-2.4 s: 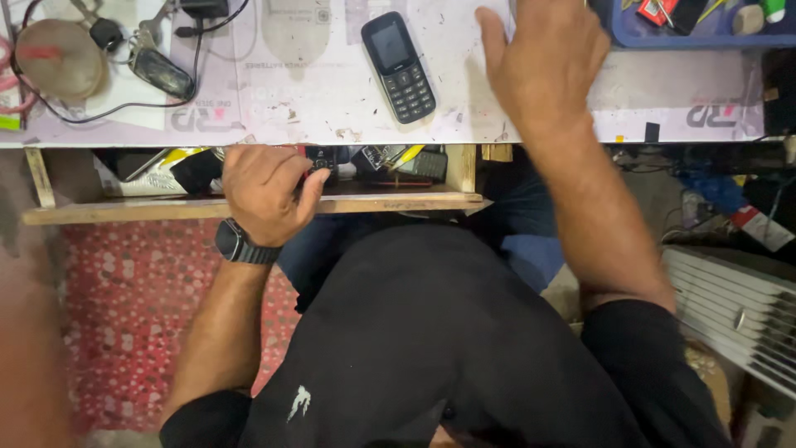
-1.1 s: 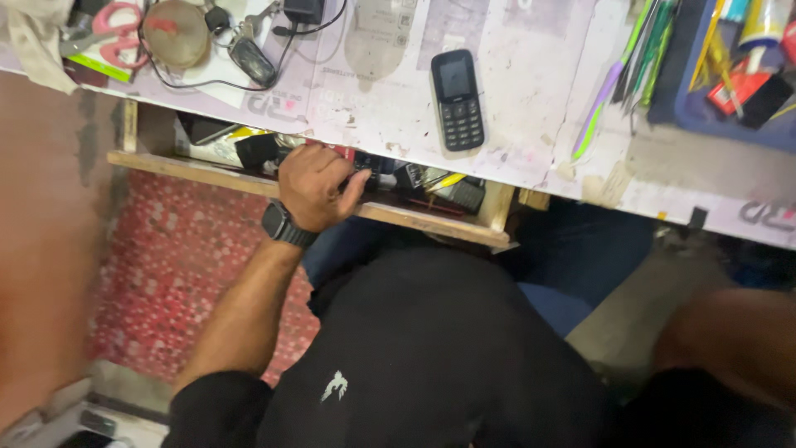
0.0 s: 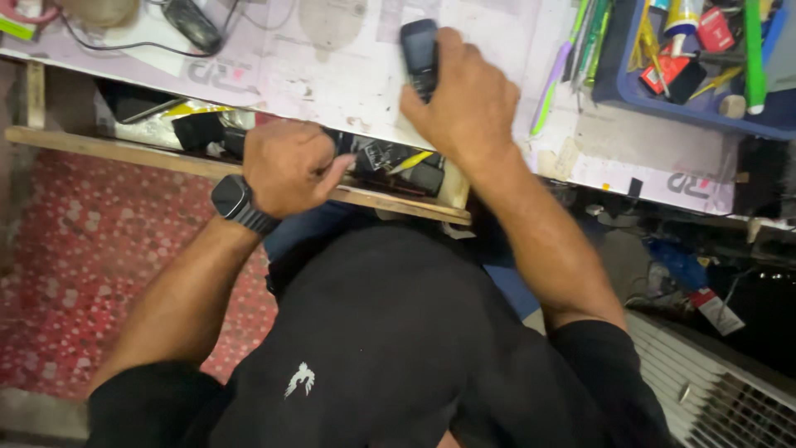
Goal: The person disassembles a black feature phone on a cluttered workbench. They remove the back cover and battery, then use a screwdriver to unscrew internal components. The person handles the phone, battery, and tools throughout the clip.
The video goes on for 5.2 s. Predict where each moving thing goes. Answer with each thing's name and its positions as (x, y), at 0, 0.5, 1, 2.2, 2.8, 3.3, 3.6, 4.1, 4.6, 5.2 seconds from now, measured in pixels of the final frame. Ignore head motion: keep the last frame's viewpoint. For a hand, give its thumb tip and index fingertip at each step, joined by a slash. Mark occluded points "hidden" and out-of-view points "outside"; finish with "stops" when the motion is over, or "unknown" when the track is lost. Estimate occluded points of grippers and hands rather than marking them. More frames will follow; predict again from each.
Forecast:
black feature phone: (423, 62) (458, 54) (457, 55) (447, 55) (448, 56) (449, 56) (449, 45) (430, 21) (433, 19) (447, 21)
left hand: (352, 157)/(315, 166) (436, 33)/(425, 22) (437, 37)/(439, 37) (431, 33)/(425, 41) (432, 34)/(421, 46) (432, 36)/(421, 51) (435, 24)/(433, 32) (409, 6)/(422, 8) (419, 18)/(423, 18) outside/(415, 21)
right hand: (407, 89)/(444, 33) (472, 56)/(463, 44) (481, 53)/(449, 45) (470, 75)/(436, 48) (468, 71)/(436, 47) (471, 67)/(439, 49) (447, 43)/(445, 25) (434, 65)/(470, 21) (437, 62)/(471, 24) (449, 53)/(450, 33)

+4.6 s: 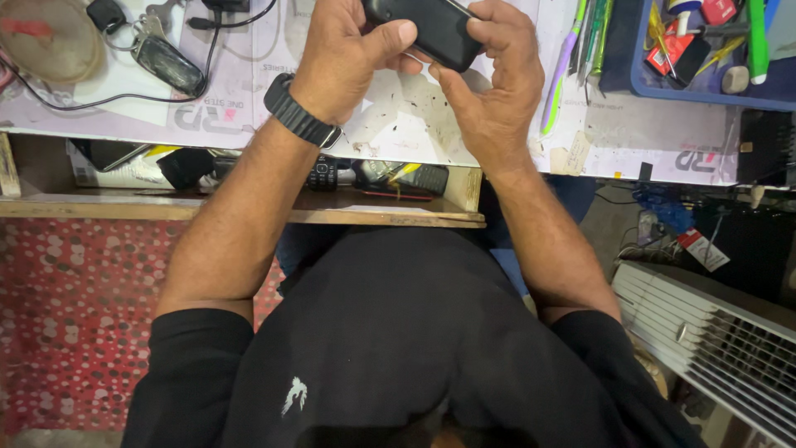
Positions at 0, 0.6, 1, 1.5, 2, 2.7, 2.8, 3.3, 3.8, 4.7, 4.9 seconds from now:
black feature phone: (427, 22) (442, 22) (436, 38) (437, 40) (434, 38) (429, 56) (431, 53) (418, 51) (425, 21) stops
left hand: (411, 23)/(414, 19) (397, 1)/(405, 23) (412, 20)/(416, 22) (415, 22)/(418, 26) (416, 27)/(423, 22) (424, 53)/(414, 26) (427, 50)/(417, 25) (428, 57)/(424, 29) (382, 303)/(441, 297) (435, 305)/(462, 310) (424, 297)/(450, 311)
right hand: (433, 67)/(471, 29) (446, 57)/(444, 31) (461, 59)/(433, 50) (462, 59)/(432, 48) (463, 64)/(430, 50) (444, 73)/(460, 51) (435, 163)/(441, 167) (531, 419)/(435, 395) (438, 435)/(434, 408) (498, 422)/(506, 392) (507, 413)/(523, 388)

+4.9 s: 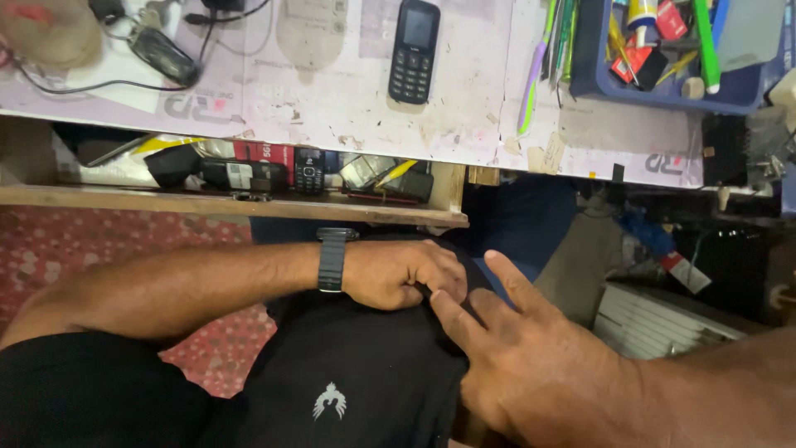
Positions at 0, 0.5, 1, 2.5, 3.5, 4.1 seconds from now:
eyeglasses with red arms: hidden hidden hidden (569, 318) (434, 138) hidden
left hand: (414, 301)/(439, 312) (413, 301)/(441, 313) (422, 301)/(458, 304) (363, 280)/(402, 245) (369, 126)/(355, 117) (327, 368)/(323, 329)
right hand: (495, 399)/(509, 376) (491, 387)/(490, 362) (457, 365)/(462, 348) (675, 343)/(691, 319) (508, 110)/(512, 112) (577, 386)/(579, 359)

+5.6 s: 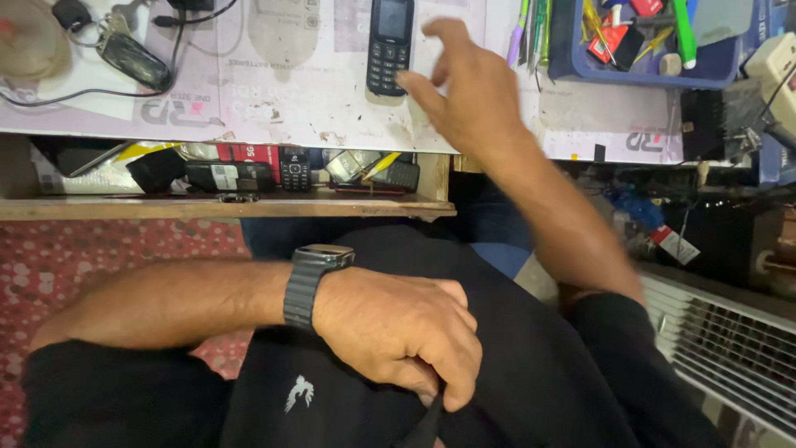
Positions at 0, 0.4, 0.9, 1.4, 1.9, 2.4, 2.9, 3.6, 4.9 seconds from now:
black feature phone: (391, 42) (414, 48) (421, 58) (417, 58) (424, 31) (434, 43) (435, 46) (437, 55) (422, 69)
left hand: (427, 413)/(445, 412) (379, 77)/(370, 43) (406, 22)/(402, 42) (399, 14)/(397, 42) (414, 31)/outside (417, 43)/(415, 5) (424, 48)/(420, 2) (429, 60)/(417, 30) (410, 73)/(409, 31)
right hand: (404, 80)/(429, 30) (405, 57)/(417, 36) (445, 68)/(418, 56) (457, 69)/(438, 22) (444, 52)/(427, 13) (461, 60)/(424, 24) (460, 71)/(431, 33) (452, 84)/(431, 37) (436, 70)/(416, 47)

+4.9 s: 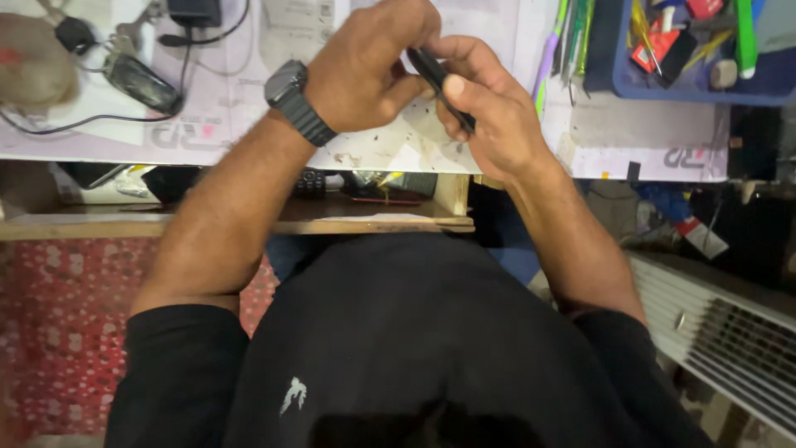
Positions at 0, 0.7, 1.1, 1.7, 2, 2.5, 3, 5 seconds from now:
black feature phone: (438, 81) (439, 85) (445, 67) (439, 33) (437, 32) (437, 44) (435, 49) (451, 33)
left hand: (426, 80)/(424, 39) (431, 84)/(428, 46) (445, 76)/(435, 15) (426, 6)/outside (423, 6)/outside (432, 19)/outside (438, 21)/outside unknown
right hand: (454, 82)/(433, 49) (458, 82)/(431, 51) (461, 70)/(443, 33) (448, 45)/outside (450, 50)/outside (461, 60)/outside (459, 59)/outside (459, 35)/outside

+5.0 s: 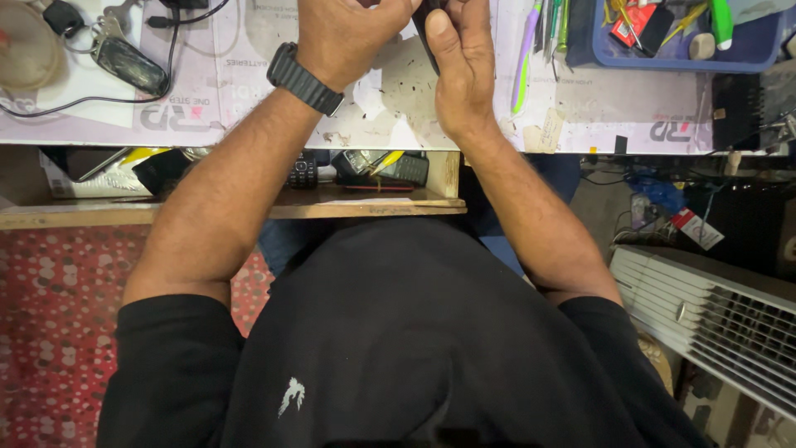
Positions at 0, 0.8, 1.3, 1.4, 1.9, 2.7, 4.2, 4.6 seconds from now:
black feature phone: (429, 20) (470, 26) (489, 27) (468, 24) (421, 33) (416, 26) (388, 8) (369, 8)
right hand: (436, 21)/outside outside (492, 28)/(476, 5) (480, 42)/(468, 10) (441, 42)/(454, 22) (428, 28)/(438, 4) outside (573, 24)/(586, 19)

